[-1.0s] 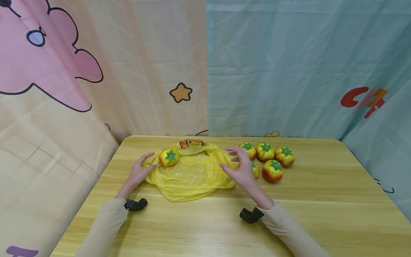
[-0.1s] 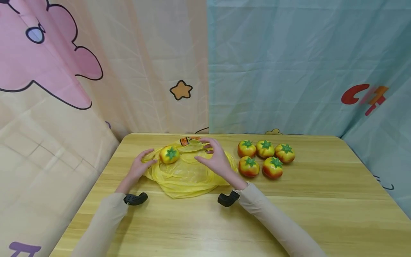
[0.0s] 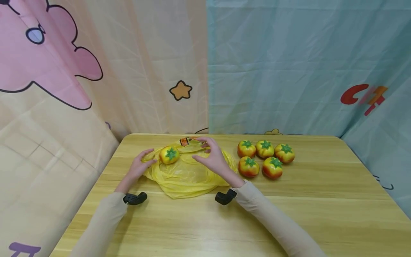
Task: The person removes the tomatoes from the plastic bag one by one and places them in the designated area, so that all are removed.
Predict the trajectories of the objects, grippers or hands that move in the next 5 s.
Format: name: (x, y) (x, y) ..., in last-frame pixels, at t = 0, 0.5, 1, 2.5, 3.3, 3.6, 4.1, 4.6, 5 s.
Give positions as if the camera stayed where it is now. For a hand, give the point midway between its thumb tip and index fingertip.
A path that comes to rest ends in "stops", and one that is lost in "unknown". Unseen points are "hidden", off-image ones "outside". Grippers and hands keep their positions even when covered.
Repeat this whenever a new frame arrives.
yellow-red tomato with green stem: (170, 155) (170, 155) (170, 155) (169, 157) (171, 155) (174, 153) (183, 150) (198, 152) (213, 153)
right hand: (193, 148) (182, 146) (173, 147) (167, 156) (169, 156) (171, 154) (181, 151) (196, 152) (212, 154)

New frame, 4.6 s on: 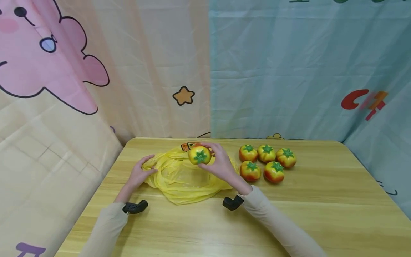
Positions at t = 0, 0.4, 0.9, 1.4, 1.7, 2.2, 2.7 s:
yellow-red tomato with green stem: (200, 155) (215, 156) (239, 156) (262, 152) (274, 154) (290, 159) (301, 166)
right hand: (198, 156) (214, 157) (238, 157) (262, 153) (275, 155) (291, 160) (303, 166)

